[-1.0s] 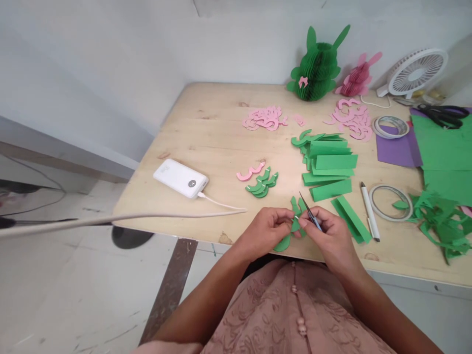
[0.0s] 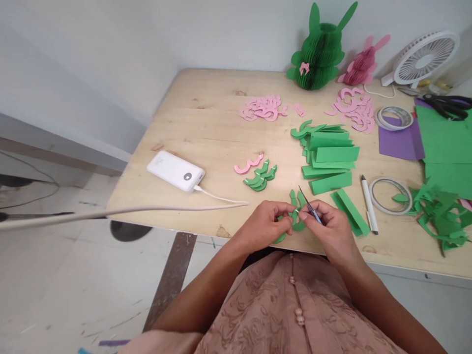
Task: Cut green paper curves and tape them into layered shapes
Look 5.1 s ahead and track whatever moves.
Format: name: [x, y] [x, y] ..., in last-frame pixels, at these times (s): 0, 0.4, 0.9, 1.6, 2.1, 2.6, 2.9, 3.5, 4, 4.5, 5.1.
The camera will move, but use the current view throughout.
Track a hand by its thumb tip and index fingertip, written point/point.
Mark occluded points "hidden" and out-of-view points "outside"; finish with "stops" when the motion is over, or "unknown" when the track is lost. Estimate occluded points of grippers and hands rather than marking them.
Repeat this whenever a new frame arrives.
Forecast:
left hand: [294, 224]/[307, 222] [294, 224]/[307, 220] [295, 224]/[307, 221] [294, 227]/[307, 222] [295, 227]/[307, 225] [300, 225]/[307, 226] [300, 223]/[305, 227] [298, 217]/[296, 231] [297, 217]/[293, 233] [298, 216]/[293, 231] [298, 219]/[297, 231]

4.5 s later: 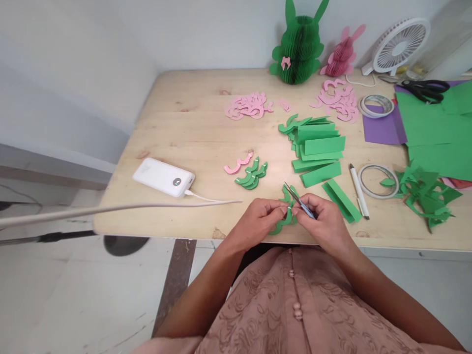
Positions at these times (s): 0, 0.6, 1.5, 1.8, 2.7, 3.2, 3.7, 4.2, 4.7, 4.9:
left hand: [290, 209]/[287, 224] [290, 212]/[291, 224] [291, 212]/[291, 223] [290, 213]/[292, 222] [287, 207]/[283, 224] [284, 205]/[286, 220] [286, 201]/[289, 215] [288, 204]/[292, 215] [291, 207]/[296, 218] [292, 208]/[294, 223]
right hand: [293, 211]/[296, 214] [293, 212]/[295, 215] [293, 212]/[294, 216] [293, 211]/[294, 216] [290, 211]/[291, 216] [289, 210]/[285, 209] [289, 210]/[286, 210] [290, 211]/[287, 209] [290, 210]/[291, 211] [291, 209]/[293, 214]

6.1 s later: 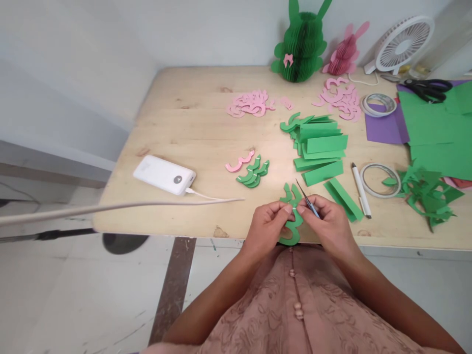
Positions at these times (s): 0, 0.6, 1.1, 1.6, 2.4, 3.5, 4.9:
small blue-handled thread snips: [309, 202] [312, 197] [312, 196] [317, 200] [309, 204] [307, 201] [293, 224]
green wavy paper curve: [292, 224] [292, 225] [292, 225] [284, 219] [289, 220] [279, 204] [272, 206]
left hand: [297, 207]/[295, 219] [302, 214]/[295, 218] [302, 216]/[297, 221] [294, 208]/[286, 213] [298, 215]/[294, 221] [271, 208]/[276, 202] [272, 210]/[279, 212]
right hand: [297, 208]/[300, 212] [300, 205]/[298, 210] [301, 205]/[300, 211] [302, 206]/[311, 221] [294, 209]/[296, 212] [305, 209]/[299, 213] [293, 229]/[290, 220]

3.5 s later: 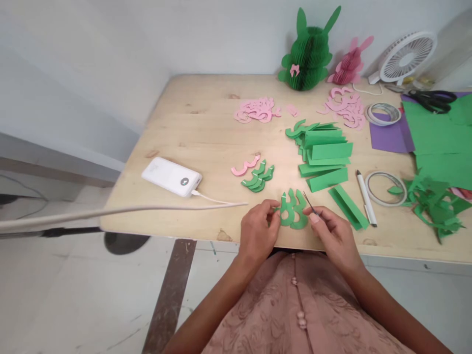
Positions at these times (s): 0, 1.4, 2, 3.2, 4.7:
small blue-handled thread snips: [312, 207] [297, 230] [297, 231] [302, 226] [301, 222]
left hand: [276, 214]/[281, 208] [277, 215]/[284, 217] [277, 219]/[281, 222] [276, 216]/[278, 218] [290, 228]/[288, 234]
right hand: [310, 215]/[303, 219] [297, 235]/[294, 226] [296, 237]/[295, 228] [299, 232]/[297, 224] [292, 230]/[295, 233]

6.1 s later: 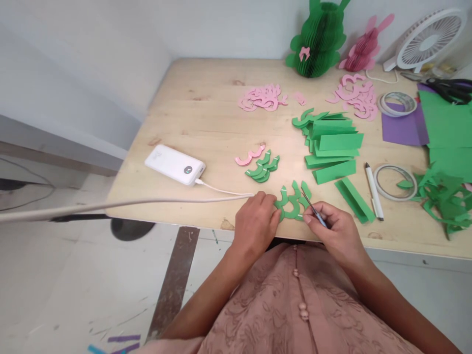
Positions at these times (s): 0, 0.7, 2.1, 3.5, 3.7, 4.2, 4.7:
green wavy paper curve: [281, 205] [279, 207] [295, 216] [290, 198] [291, 199] [296, 203] [297, 202]
left hand: [275, 210]/[276, 204] [270, 207]/[276, 207] [300, 210]/[298, 215] [287, 201]/[290, 191] [290, 202]/[291, 192] [296, 207]/[296, 197] [297, 207]/[297, 199]

